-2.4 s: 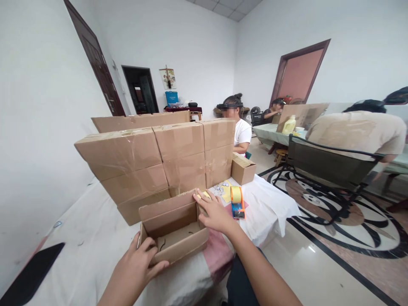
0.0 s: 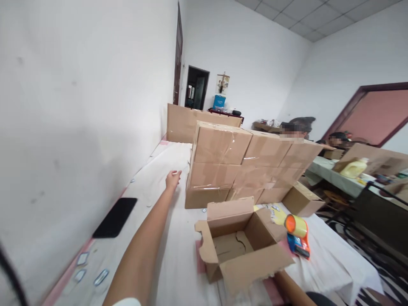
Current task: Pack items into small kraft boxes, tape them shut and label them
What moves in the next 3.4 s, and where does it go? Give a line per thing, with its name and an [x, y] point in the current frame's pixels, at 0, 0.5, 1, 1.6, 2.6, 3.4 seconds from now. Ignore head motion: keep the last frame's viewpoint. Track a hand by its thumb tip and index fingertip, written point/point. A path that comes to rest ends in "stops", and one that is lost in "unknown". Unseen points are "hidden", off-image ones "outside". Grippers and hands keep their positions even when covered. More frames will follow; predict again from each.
small kraft cardboard box: hidden hidden hidden [275, 282] [276, 283] [262, 274]
white and brown snack pouch: hidden [182, 177] [166, 177] [270, 250] hidden hidden
left hand: [181, 173]/[179, 174] [180, 163]/[180, 164] [159, 180]/[155, 176] [262, 240]/[264, 240] [279, 293]/[266, 277] [227, 271]/[216, 231]

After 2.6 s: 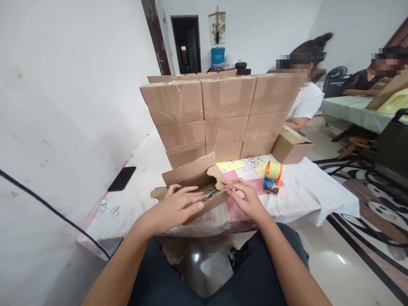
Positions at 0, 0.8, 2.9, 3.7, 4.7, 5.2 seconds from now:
small kraft cardboard box: [193, 194] [195, 193] [203, 203] stops
orange and blue tape dispenser: [273, 177] [273, 177] [262, 190] [261, 185] [265, 188] [265, 187]
left hand: [198, 201]/[203, 197] [178, 196]/[169, 172] [265, 204]/[263, 205] [258, 213]/[258, 213] [260, 220]/[258, 219] [266, 227]/[265, 227]
right hand: [228, 191]/[223, 188] [222, 188]/[224, 169] [276, 188]/[266, 194] [277, 178]/[262, 180] [282, 176]/[270, 178] [270, 181]/[269, 174]

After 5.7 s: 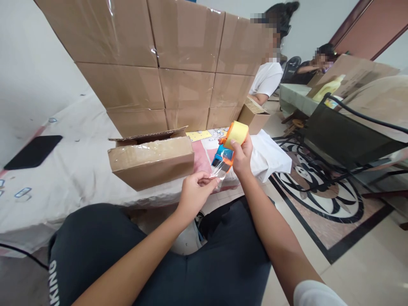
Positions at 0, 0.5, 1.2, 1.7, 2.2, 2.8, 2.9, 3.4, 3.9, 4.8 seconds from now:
orange and blue tape dispenser: [230, 147] [230, 147] [230, 146] [225, 150] [224, 153] [222, 156] [221, 157] stops
left hand: [220, 179]/[217, 183] [216, 179]/[213, 182] [222, 180]/[217, 186] [217, 175]/[212, 183] [214, 175]/[211, 183] [214, 177]/[208, 183] [214, 177]/[208, 183] [213, 176]/[207, 183] [215, 178]/[205, 182] [206, 171]/[201, 183]
right hand: [232, 139]/[233, 131] [230, 140]/[232, 132] [231, 141]/[234, 132] [229, 143]/[230, 132] [229, 143]/[231, 137] [227, 145]/[228, 141] [228, 145]/[229, 140] [228, 146]/[228, 142] [228, 145]/[228, 142] [226, 146]/[225, 144]

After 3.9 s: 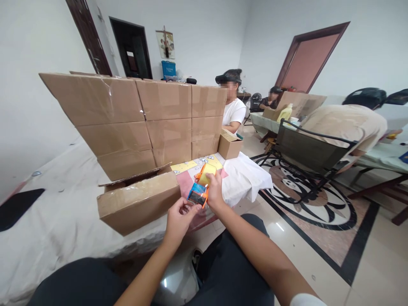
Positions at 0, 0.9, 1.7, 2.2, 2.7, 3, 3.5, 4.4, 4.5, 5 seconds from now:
small kraft cardboard box: [140, 201] [140, 201] [140, 201] [140, 201] [140, 201] [140, 201] [142, 197] [148, 193] [149, 193] [146, 195]
orange and blue tape dispenser: [201, 185] [201, 187] [202, 186] [210, 170] [205, 168] stops
strip of clear tape: hidden hidden [197, 205] [183, 199] [178, 187] [168, 191] [147, 176] [151, 183] [152, 183] [156, 178]
left hand: [199, 205]/[191, 211] [190, 201]/[188, 214] [197, 204]/[195, 211] [184, 196]/[183, 199] [173, 196]/[173, 195] [165, 195]/[167, 194] [131, 191]/[135, 179] [151, 198]/[147, 187] [150, 198]/[147, 187] [154, 200]/[157, 182]
right hand: [206, 174]/[207, 171] [205, 175]/[204, 173] [205, 175]/[202, 176] [209, 160]/[211, 160] [185, 177]/[186, 177] [165, 185]/[169, 188] [160, 167]/[163, 171] [160, 176]/[163, 177] [160, 177]/[162, 176] [159, 177]/[162, 173]

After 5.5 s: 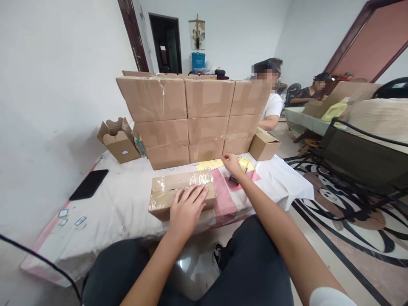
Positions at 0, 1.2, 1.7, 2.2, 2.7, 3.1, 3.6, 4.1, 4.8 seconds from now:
small kraft cardboard box: [182, 194] [182, 191] [177, 187] [179, 185] [178, 185] [174, 188] [171, 188] [171, 189] [212, 147]
strip of clear tape: [200, 180] [200, 180] [200, 180] [200, 180] [200, 180] [200, 180] [193, 180] [188, 182] [241, 154]
small blue-bordered white label: hidden [206, 162] [213, 182] [204, 196] [202, 196] [199, 200] [197, 201] [198, 201] hidden
left hand: [203, 201]/[209, 190] [202, 199]/[207, 189] [194, 199]/[201, 187] [191, 199]/[200, 188] [191, 201]/[198, 190] [203, 201]/[195, 189] [198, 200]/[196, 191] [197, 200]/[196, 190] [242, 177]/[258, 167]
right hand: [222, 158]/[220, 161] [207, 161]/[206, 162] [216, 177]/[218, 178] [209, 191]/[210, 190] [208, 192]/[208, 192] [205, 196]/[207, 195] [199, 195]/[204, 185] [199, 200]/[197, 187] [242, 176]/[243, 164]

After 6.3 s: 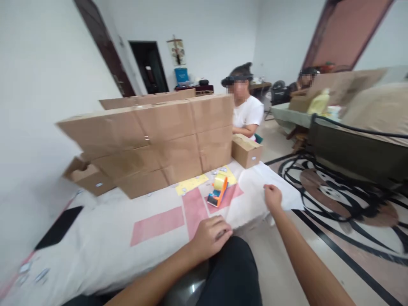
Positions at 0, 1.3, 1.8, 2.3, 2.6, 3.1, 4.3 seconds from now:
small kraft cardboard box: [89, 177] [87, 224] [139, 220] [128, 217] [120, 223] [127, 222] [150, 224]
turquoise snack pouch: hidden [94, 176] [94, 176] [50, 182] [39, 194] [132, 224] hidden
left hand: [229, 229]/[231, 232] [94, 286]/[95, 285] [91, 183]/[95, 186] [19, 199]/[25, 194] outside [112, 230]/[116, 228] [126, 218]/[136, 209]
right hand: [263, 184]/[263, 189] [96, 207]/[104, 201] [163, 209]/[159, 206] [160, 207]/[158, 204] [156, 212]/[154, 209] [162, 217]/[157, 216] [169, 213]/[176, 192]

